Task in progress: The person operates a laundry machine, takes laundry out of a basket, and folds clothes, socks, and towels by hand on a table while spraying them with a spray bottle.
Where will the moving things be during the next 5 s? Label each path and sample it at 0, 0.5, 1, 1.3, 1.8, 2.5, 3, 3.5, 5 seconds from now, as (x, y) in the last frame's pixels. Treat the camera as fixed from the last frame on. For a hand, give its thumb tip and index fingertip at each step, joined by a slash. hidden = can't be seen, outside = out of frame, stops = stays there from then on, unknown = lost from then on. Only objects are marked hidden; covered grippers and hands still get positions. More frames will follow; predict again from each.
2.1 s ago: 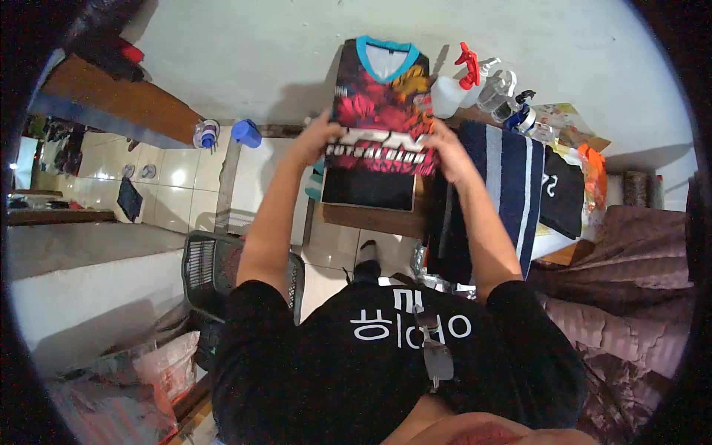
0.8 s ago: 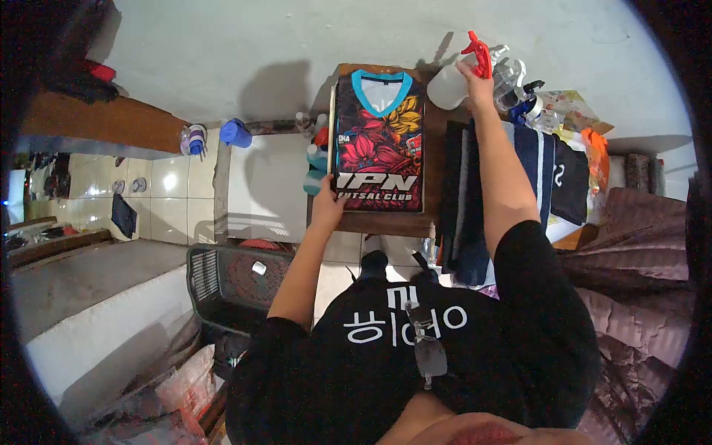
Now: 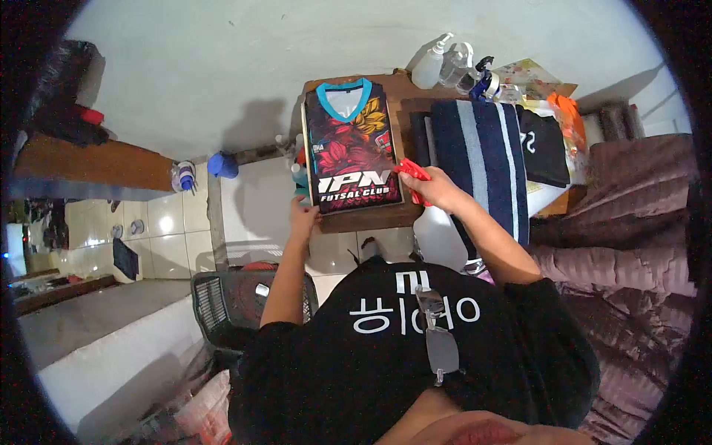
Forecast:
white spray bottle with red trigger: (435, 226) (457, 153) (533, 289) (535, 297) (561, 287) (561, 292) (511, 304) (460, 290) (410, 72)
navy striped towel: (479, 167) (479, 167) (479, 167) (479, 167) (479, 167) (491, 185) (486, 188) (525, 178) (475, 185)
left hand: (317, 207)/(303, 197) (298, 198)/(289, 190) (380, 209)/(380, 196) (430, 196)/(429, 184) (519, 236)/(531, 234) (468, 209)/(456, 187) (465, 161)/(469, 163) (548, 164)/(518, 127) (472, 226)/(479, 226)
right hand: (403, 177)/(414, 196) (467, 113)/(461, 106) (534, 245)/(530, 256) (536, 271)/(532, 268) (571, 272)/(570, 262) (567, 282)/(569, 270) (511, 297)/(515, 277) (490, 265)/(492, 270) (457, 92)/(457, 76)

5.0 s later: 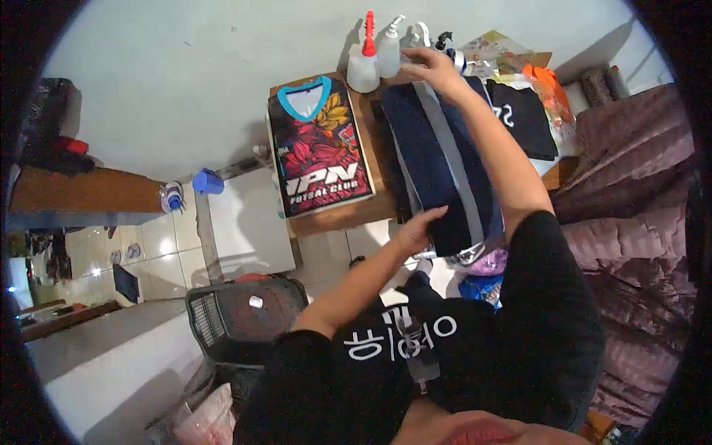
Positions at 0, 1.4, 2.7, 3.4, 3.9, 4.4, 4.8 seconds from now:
navy striped towel: (445, 165) (454, 160) (441, 158) (358, 188) (210, 253) (227, 231) (230, 210)
left hand: (444, 208)/(455, 208) (460, 191)/(461, 194) (430, 191)/(438, 192) (292, 155)/(307, 156) (151, 269)/(163, 266) (179, 245)/(189, 242) (169, 235)/(180, 221)
right hand: (405, 67)/(405, 53) (515, 183)/(497, 183) (496, 208)/(494, 191) (447, 204)/(435, 200) (349, 177)/(370, 163) (349, 179)/(352, 168) (353, 179)/(355, 172)

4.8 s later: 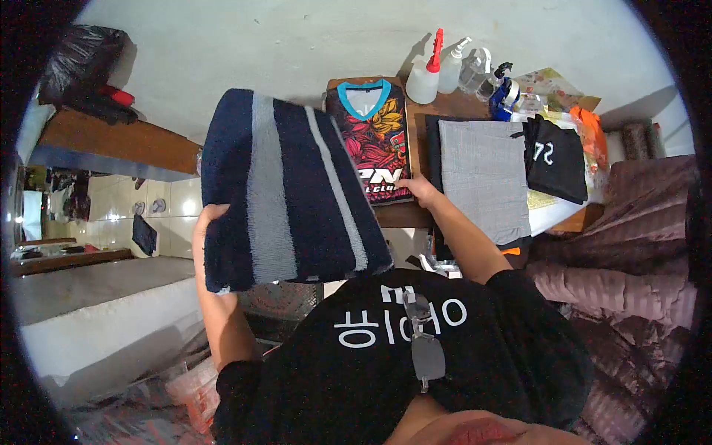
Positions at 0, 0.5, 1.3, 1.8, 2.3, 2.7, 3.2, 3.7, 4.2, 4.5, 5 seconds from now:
floral futsal jersey with teal collar: (373, 140) (373, 140) (373, 140) (373, 140) (373, 140) (366, 143) (365, 178) (384, 256) (388, 325) (381, 329) (368, 94)
white spray bottle with red trigger: (424, 78) (423, 77) (409, 187) (432, 90) (444, 89) stops
navy striped towel: (287, 195) (270, 171) (267, 165) (262, 178) (231, 239) (236, 193) (346, 80) (371, 136) (363, 195) stops
left hand: (226, 207)/(238, 196) (231, 199)/(244, 164) (226, 168)/(236, 150) (202, 170)/(214, 142) (206, 232)/(205, 218) (205, 180)/(212, 180) (288, 46)/(300, 51) (325, 161)/(327, 161) (342, 324)/(354, 322) (338, 360)/(340, 342) (315, 125)/(318, 100)
right hand: (396, 184)/(398, 178) (421, 72)/(453, 57) (332, 153)/(344, 163) (431, 41)/(435, 38) (457, 93)/(476, 80) (392, 182)/(415, 168) (384, 205)/(380, 206) (412, 281)/(405, 275) (423, 346)/(416, 341) (439, 339)/(429, 333) (416, 149)/(409, 133)

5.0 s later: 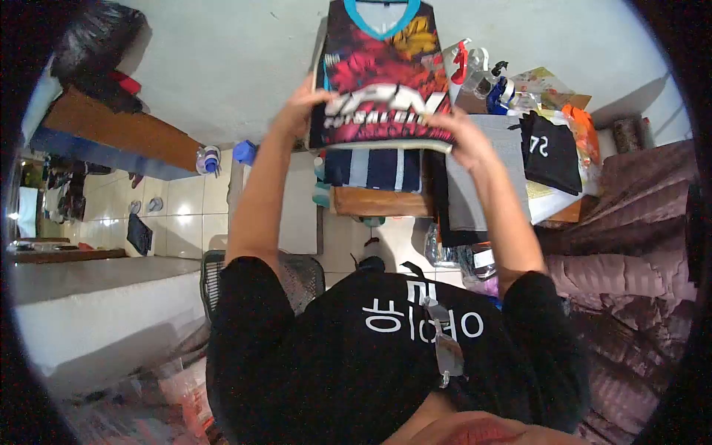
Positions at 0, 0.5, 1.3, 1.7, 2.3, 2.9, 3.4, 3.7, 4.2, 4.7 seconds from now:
floral futsal jersey with teal collar: (382, 76) (378, 118) (378, 130) stops
folded gray and black garments: (487, 178) (487, 178) (487, 178) (487, 178) (487, 178) (487, 178) (487, 178) (484, 171) (485, 171) (518, 183)
left hand: (333, 98)/(335, 79) (351, 143)/(340, 131) (335, 152)/(334, 159) (355, 112)/(353, 93) (338, 149)/(334, 131) (371, 136)/(367, 115) (420, 141)/(421, 133) (450, 147)/(428, 129) (462, 131)/(438, 126) (533, 134)/(513, 125)
right hand: (429, 116)/(421, 106) (404, 159)/(412, 149) (409, 161)/(425, 156) (361, 186)/(349, 155) (367, 181)/(354, 158) (393, 160)/(404, 134) (505, 227)/(510, 226) (508, 235)/(507, 233) (512, 224)/(504, 228) (541, 221)/(534, 214)

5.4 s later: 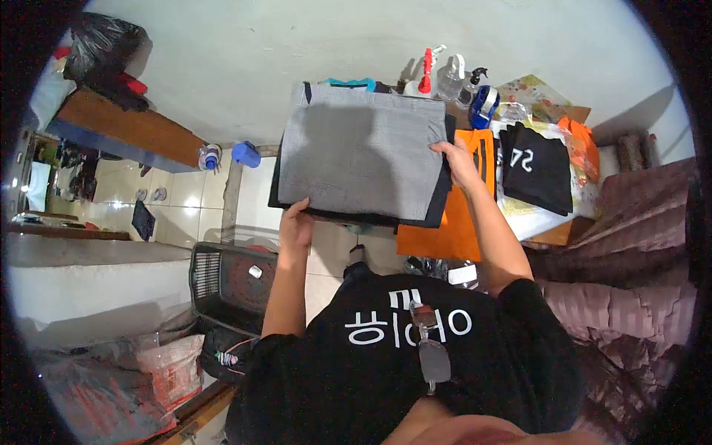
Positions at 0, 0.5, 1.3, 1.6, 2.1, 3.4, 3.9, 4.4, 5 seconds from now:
white spray bottle with red trigger: (421, 83) (415, 95) (416, 246) (406, 270) (419, 281) (445, 98) stops
folded gray and black garments: (362, 154) (346, 155) (341, 158) (328, 149) (339, 157) (311, 209) stops
black shorts with number 24: (536, 168) (536, 168) (536, 168) (536, 168) (536, 168) (541, 172) (547, 169) (477, 166) (359, 155)
left hand: (306, 199)/(303, 185) (291, 193)/(277, 184) (290, 172)/(298, 176) (311, 157)/(316, 148) (305, 171)/(300, 150) (521, 172)/(506, 168) (534, 161)/(528, 154) (431, 156)/(430, 130) (314, 158)/(308, 147)
right hand: (435, 146)/(433, 134) (408, 84)/(425, 72) (388, 187)/(399, 198) (379, 231)/(391, 222) (403, 226)/(416, 228) (570, 204)/(567, 209) (573, 197)/(573, 198) (540, 210)/(542, 187) (408, 189)/(414, 178)

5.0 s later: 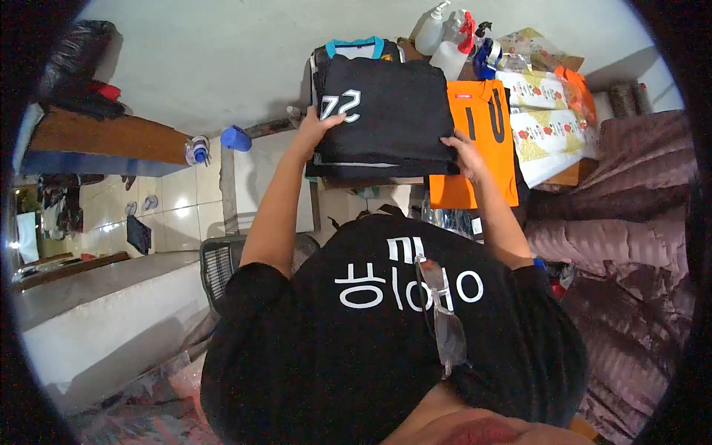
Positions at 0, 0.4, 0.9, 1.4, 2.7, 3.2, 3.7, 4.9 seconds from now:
folded gray and black garments: (362, 169) (362, 169) (362, 169) (362, 169) (371, 167) (395, 163) (551, 162) (547, 142)
black shorts with number 24: (385, 111) (385, 110) (384, 112) (385, 115) (385, 116) (408, 108) (565, 124) (562, 114)
left hand: (341, 118)/(326, 110) (348, 122)/(326, 111) (342, 127)/(317, 123) (328, 131)/(304, 119) (323, 121)/(327, 122) (324, 107)/(328, 97) (517, 108)/(523, 93) (445, 194)/(442, 199)
right hand: (444, 140)/(443, 130) (436, 136)/(449, 129) (435, 132)/(437, 132) (452, 136)/(468, 132) (441, 121)/(442, 128) (474, 122)/(474, 114) (598, 154)/(596, 143) (512, 197)/(513, 199)

